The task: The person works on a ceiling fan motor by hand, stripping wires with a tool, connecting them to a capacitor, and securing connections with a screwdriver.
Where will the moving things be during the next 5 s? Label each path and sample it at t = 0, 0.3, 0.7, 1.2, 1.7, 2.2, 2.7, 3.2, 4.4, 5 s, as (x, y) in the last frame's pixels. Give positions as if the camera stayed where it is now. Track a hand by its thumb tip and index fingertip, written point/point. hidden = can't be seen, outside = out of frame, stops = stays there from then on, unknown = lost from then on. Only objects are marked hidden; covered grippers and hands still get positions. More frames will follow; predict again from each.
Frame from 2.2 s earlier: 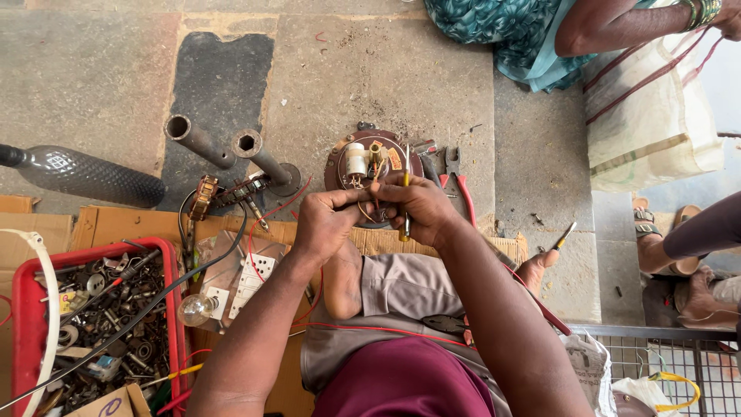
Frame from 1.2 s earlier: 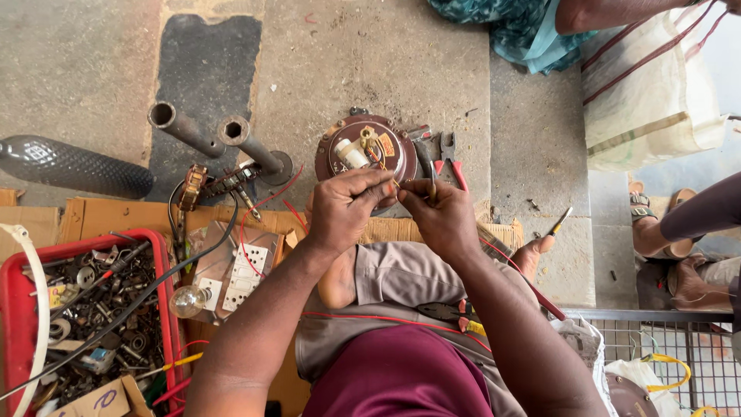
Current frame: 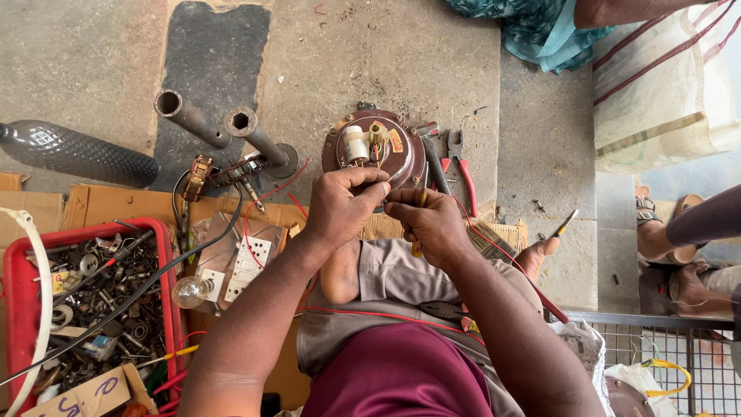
yellow-handled screwdriver: (421, 206) (422, 204) (428, 196) (420, 200) (428, 194) (420, 190) (412, 187) (408, 218) (423, 202) (434, 206)
left hand: (385, 185)/(385, 175) (384, 184)/(384, 175) (385, 187)/(387, 177) (390, 189)/(393, 182) (390, 188)/(394, 180) (390, 189)/(395, 178) (393, 186)/(397, 187) (386, 187)/(378, 181) (395, 182)/(387, 179) (394, 178)/(380, 177)
right hand: (390, 205)/(389, 203) (395, 198)/(395, 203) (402, 193)/(405, 193) (403, 190)/(402, 181) (402, 189)/(405, 185) (404, 193)/(400, 183) (403, 183)/(412, 177) (396, 186)/(394, 188) (403, 191)/(406, 187) (410, 193)/(414, 179)

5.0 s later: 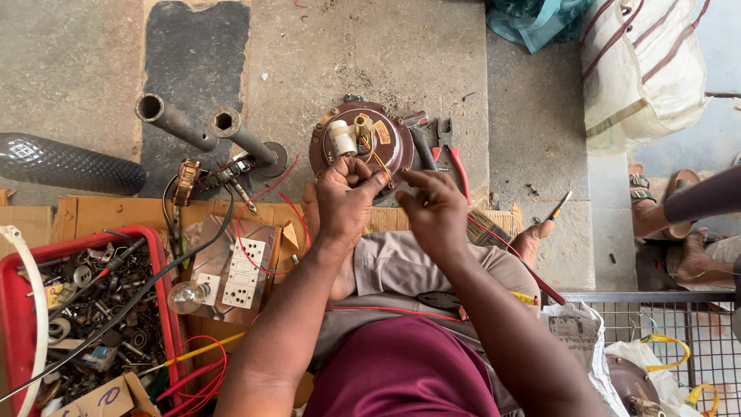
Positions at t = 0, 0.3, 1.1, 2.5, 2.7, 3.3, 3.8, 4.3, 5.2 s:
yellow-handled screwdriver: (425, 202) (400, 203) (408, 210) (393, 190) (390, 182) (392, 175) (398, 171) (424, 173) (414, 180)
thin yellow and white motor wires: (381, 166) (374, 162) (356, 153) (358, 152) (357, 151) (363, 149) hidden hidden (385, 172)
left hand: (384, 176)/(369, 176) (376, 182)/(383, 168) (364, 176)/(370, 171) (357, 180)/(367, 165) (360, 178)/(366, 161) (360, 170)/(364, 160) (370, 171)/(379, 159) (379, 169)/(383, 158) (381, 183)/(383, 176)
right hand: (401, 190)/(404, 175) (395, 197)/(391, 182) (382, 179)/(378, 183) (373, 179)/(377, 174) (374, 168)/(384, 182) (377, 157)/(381, 177) (388, 158)/(397, 174) (399, 152)/(397, 167) (393, 175)/(399, 175)

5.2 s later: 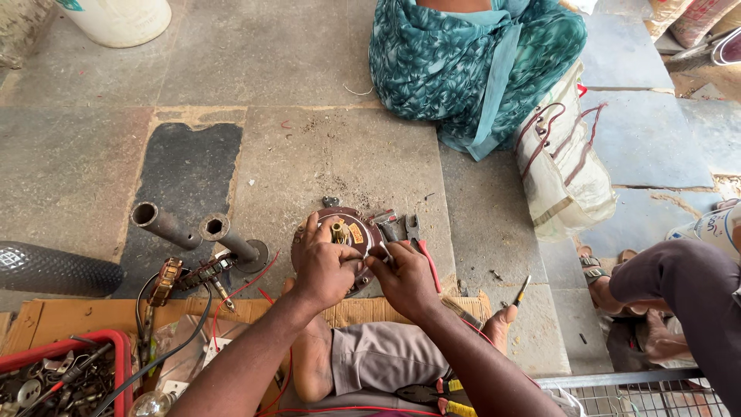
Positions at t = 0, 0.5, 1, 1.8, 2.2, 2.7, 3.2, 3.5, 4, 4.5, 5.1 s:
yellow-handled screwdriver: (390, 262) (388, 264) (398, 263) (414, 260) (409, 257) (386, 253) (396, 277) (396, 272) (391, 274) hidden hidden
thin yellow and white motor wires: (364, 255) (366, 256) (368, 253) (371, 252) (373, 251) (360, 247) (365, 255) (365, 256) (362, 258) (354, 256) (344, 253)
left hand: (360, 265)/(361, 258) (360, 264)/(363, 254) (362, 260)/(365, 251) (364, 255)/(366, 255) (363, 254)/(367, 255) (354, 257)/(359, 250) (358, 259)/(359, 252) (357, 259)/(359, 253) (357, 261)/(357, 258) (363, 258)/(362, 255) (344, 270)/(346, 255)
right hand: (371, 258)/(376, 258) (374, 256)/(378, 265) (376, 248)/(375, 265) (385, 258)/(383, 251) (382, 256)/(380, 255) (370, 249)/(371, 245) (380, 252)/(373, 254) (378, 253)/(372, 256) (371, 255)/(367, 258) (374, 252)/(370, 260) (375, 243)/(370, 232)

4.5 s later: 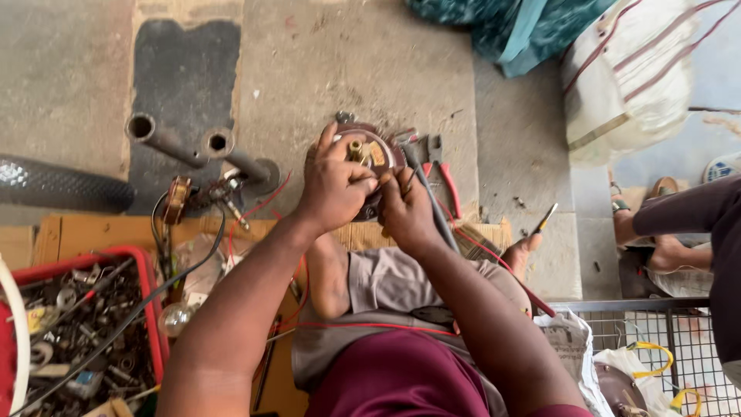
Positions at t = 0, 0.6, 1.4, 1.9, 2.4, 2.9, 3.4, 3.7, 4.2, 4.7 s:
yellow-handled screwdriver: hidden hidden (413, 185) (429, 189) (445, 193) (415, 204) (405, 194) (402, 193) (398, 187) (397, 188)
thin yellow and white motor wires: (362, 183) (351, 179) (359, 183) (360, 175) (345, 163) stops
left hand: (372, 186)/(371, 182) (351, 197)/(353, 182) (353, 193)/(356, 179) (360, 193)/(359, 178) (350, 177)/(349, 173) (348, 171)/(350, 167) stops
right hand: (383, 180)/(379, 188) (385, 169)/(380, 157) (377, 189)/(373, 180) (372, 187)/(373, 184) (451, 189)/(445, 178) (421, 205)/(417, 195) (402, 201)/(404, 184) (398, 199)/(400, 183) (399, 188)/(396, 194) (401, 180)/(397, 186)

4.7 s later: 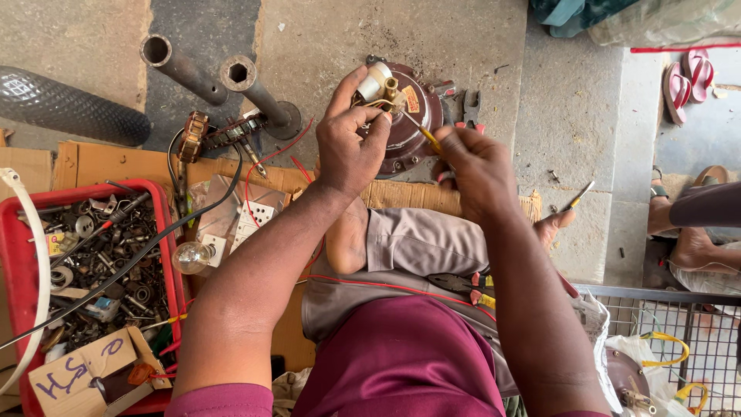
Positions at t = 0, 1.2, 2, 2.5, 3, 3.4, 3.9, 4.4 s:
yellow-handled screwdriver: (433, 141) (439, 146) (434, 144) (434, 143) (437, 144) (434, 142) (429, 155) (418, 144)
right hand: (440, 132)/(433, 139) (440, 133)/(433, 139) (443, 134)/(431, 147) (425, 151)/(430, 135) (424, 150)/(428, 134) (432, 137)/(427, 142) (418, 160)/(424, 143) (408, 157)/(415, 143)

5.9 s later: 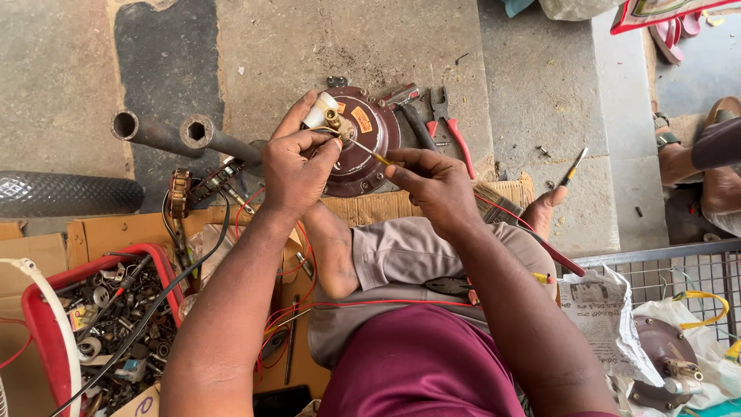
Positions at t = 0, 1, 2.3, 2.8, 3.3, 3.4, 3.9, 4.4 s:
right hand: (389, 172)/(389, 157) (377, 162)/(379, 151) (373, 163)/(381, 152) (369, 148)/(365, 169) (378, 155)/(382, 153) (380, 149)/(381, 156) (371, 159)/(375, 145) (380, 151)/(378, 154)

